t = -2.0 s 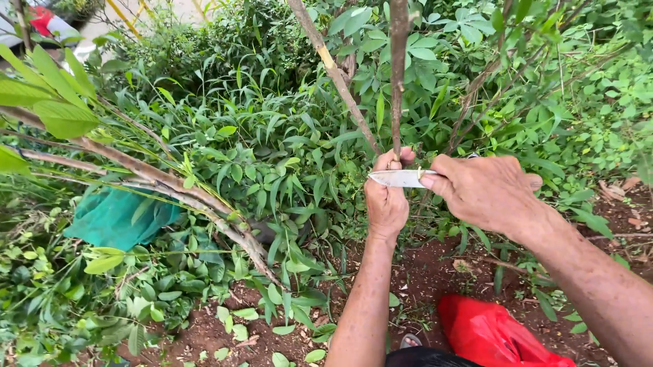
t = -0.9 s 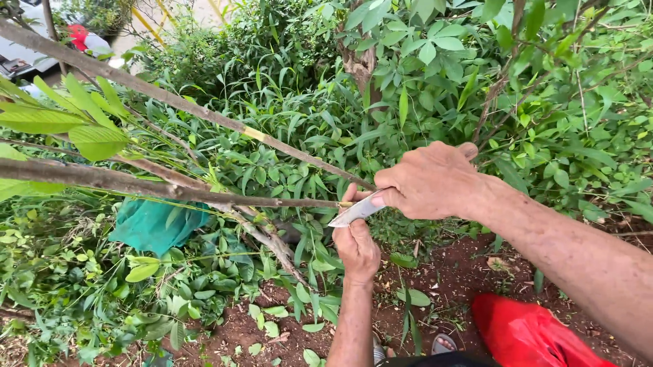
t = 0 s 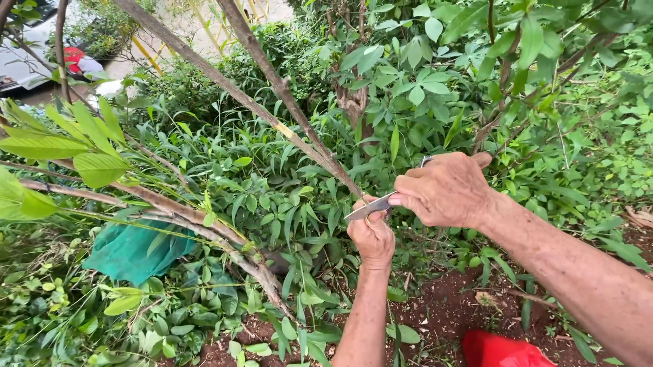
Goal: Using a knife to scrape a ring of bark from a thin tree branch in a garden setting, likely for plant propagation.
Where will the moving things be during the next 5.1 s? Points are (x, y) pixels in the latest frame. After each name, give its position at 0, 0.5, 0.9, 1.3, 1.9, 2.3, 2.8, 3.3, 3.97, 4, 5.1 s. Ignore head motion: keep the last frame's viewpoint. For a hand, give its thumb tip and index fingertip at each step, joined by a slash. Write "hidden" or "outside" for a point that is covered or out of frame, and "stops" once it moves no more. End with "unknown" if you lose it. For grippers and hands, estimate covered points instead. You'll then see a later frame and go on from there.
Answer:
knife with wooden handle: (388, 202) (376, 197) (385, 201) (399, 201) (403, 200) (398, 200) (391, 198) (386, 227) (371, 234) (370, 233) (375, 223)
thin brown tree branch: (291, 105) (286, 102) (298, 111) (367, 103) (406, 99) (389, 101) (350, 106) (235, 206) (213, 245) (211, 242) (217, 223)
left hand: (377, 214)/(381, 200) (369, 210)/(376, 208) (363, 214)/(379, 186) (382, 204)/(397, 185) (395, 208)/(401, 202) (389, 210)/(395, 206) (380, 209)/(393, 208) (379, 242)/(380, 208) (367, 247)/(366, 233) (365, 247)/(364, 233) (379, 234)/(373, 219)
right hand: (394, 195)/(414, 200) (388, 191)/(410, 198) (393, 186)/(415, 204) (411, 195)/(435, 214) (415, 192)/(439, 214) (410, 192)/(434, 211) (401, 191)/(425, 207) (396, 219)/(412, 220) (378, 220)/(391, 220) (378, 219)/(391, 219) (381, 214)/(399, 207)

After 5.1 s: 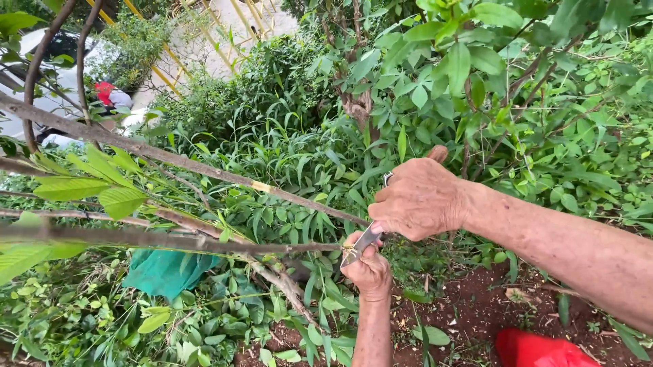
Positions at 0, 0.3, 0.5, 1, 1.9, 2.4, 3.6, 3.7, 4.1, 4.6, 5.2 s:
knife with wooden handle: (369, 236) (368, 234) (368, 234) (373, 232) outside (448, 352) (316, 258) (315, 257) (300, 258) (309, 295) (304, 304)
thin brown tree branch: (219, 247) (218, 229) (221, 236) (230, 227) (383, 96) (328, 99) (230, 251) (229, 252) (230, 269) (229, 291) (232, 297)
left hand: (376, 246)/(372, 230) (371, 244)/(370, 230) (373, 244)/(371, 230) (377, 240)/(384, 230) (417, 206)/(417, 178) (388, 202)/(400, 189) (280, 250)/(279, 242) (279, 250)/(279, 243) (262, 264)/(263, 259) (249, 288)/(249, 281) (254, 294)/(253, 290)
right hand: (374, 227)/(393, 217) (372, 224)/(389, 214) (373, 224)/(389, 214) (388, 217)/(404, 213) outside (441, 359)/outside (306, 269)/(302, 274) (305, 268)/(300, 274) (291, 271)/(291, 278) (302, 310)/(302, 317) (298, 322)/(301, 326)

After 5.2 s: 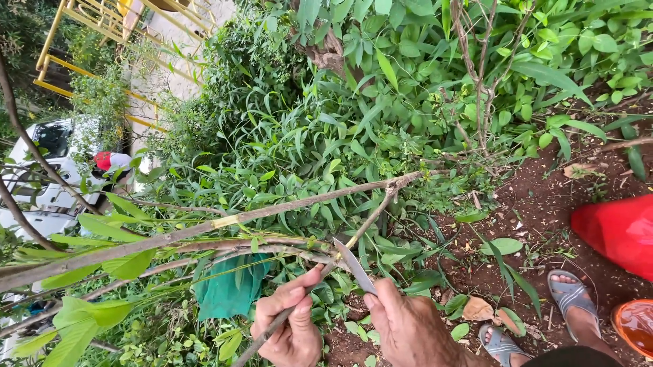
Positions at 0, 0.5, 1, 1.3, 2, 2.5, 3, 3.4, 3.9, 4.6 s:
knife with wooden handle: (364, 281) (367, 288) (354, 269) (383, 251) (377, 257) (380, 266) (379, 284) (387, 267) (388, 270) (481, 259)
thin brown tree branch: (285, 313) (290, 326) (276, 312) (288, 322) (294, 328) (297, 331) (298, 331) (301, 336) (302, 334) (221, 165)
left hand: (305, 300)/(303, 296) (312, 308)/(308, 301) (299, 296)/(293, 286) (311, 305)/(303, 298) (315, 311)/(307, 304) (321, 311)/(312, 304) (316, 314)/(310, 308) (325, 315)/(316, 308) (324, 314)/(316, 307) (369, 162)/(362, 151)
right hand: (367, 303)/(372, 304) (366, 313)/(375, 313) (358, 285)/(359, 297) (391, 269)/(388, 278) (382, 272)/(385, 287) (387, 281)/(386, 290) (388, 299)/(390, 311) (395, 284)/(397, 296) (396, 285)/(399, 298) (482, 268)/(488, 296)

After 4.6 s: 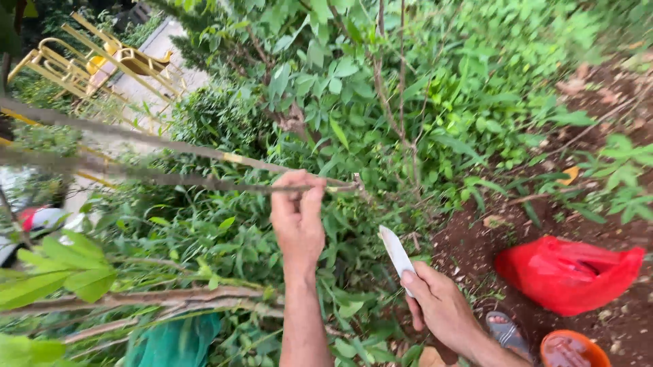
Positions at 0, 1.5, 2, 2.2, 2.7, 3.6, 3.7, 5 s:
knife with wooden handle: (404, 267) (421, 155) (420, 161) (413, 160) (406, 158) (408, 158) (422, 155) (418, 186)
thin brown tree branch: (204, 182) (436, 6) (444, 32) (431, 35) (429, 32) (364, 54) (341, 77) (350, 71)
left hand: (316, 186)/(311, 178) (392, 143)/(409, 132) (395, 155)/(407, 141) (390, 155)/(405, 146) (389, 150)/(405, 144) (369, 162)/(385, 149) (364, 164)/(377, 151) (391, 168)/(395, 157)
right hand: (405, 274)/(411, 297) (429, 160)/(440, 160) (426, 168)/(440, 168) (420, 168)/(437, 165) (405, 167)/(432, 169) (419, 164)/(429, 166) (430, 171)/(431, 169) (412, 183)/(411, 200)

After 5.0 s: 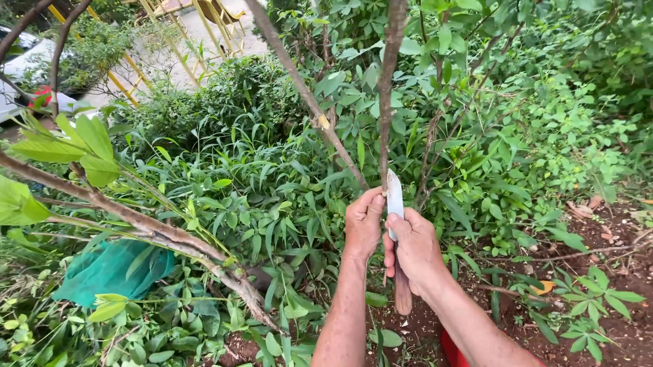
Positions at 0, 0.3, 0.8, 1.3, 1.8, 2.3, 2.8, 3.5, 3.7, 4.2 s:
knife with wooden handle: (396, 219) (414, 220) (399, 184) (402, 194) (443, 205) (435, 242) (446, 234) (424, 268) (415, 275) (425, 279)
thin brown tree branch: (386, 102) (390, 94) (392, 92) (422, 88) (506, 213) (525, 262) (502, 254) (511, 234) (516, 246) (527, 263)
left hand: (382, 197)/(389, 189) (377, 194)/(385, 182) (372, 192)/(382, 184) (381, 189)/(390, 182) (424, 224)/(435, 222) (438, 252)/(446, 243) (424, 243)/(438, 248) (409, 226)/(427, 227) (409, 232)/(426, 232) (420, 240)/(419, 257)
right hand: (392, 215)/(384, 228) (419, 235)/(422, 248) (403, 172)/(411, 170) (414, 196)/(422, 190) (452, 206)/(465, 221) (437, 238)/(461, 244) (451, 230)/(480, 237) (418, 266)/(408, 275) (412, 261)/(402, 269) (422, 270)/(411, 281)

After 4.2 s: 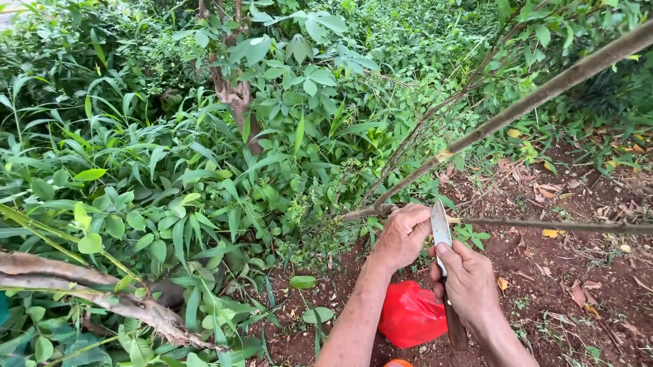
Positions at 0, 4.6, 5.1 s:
thin brown tree branch: (546, 225) (307, 18) (330, 79)
left hand: (436, 219)/(432, 234) (317, 92)/(329, 96) (335, 99)/(349, 109)

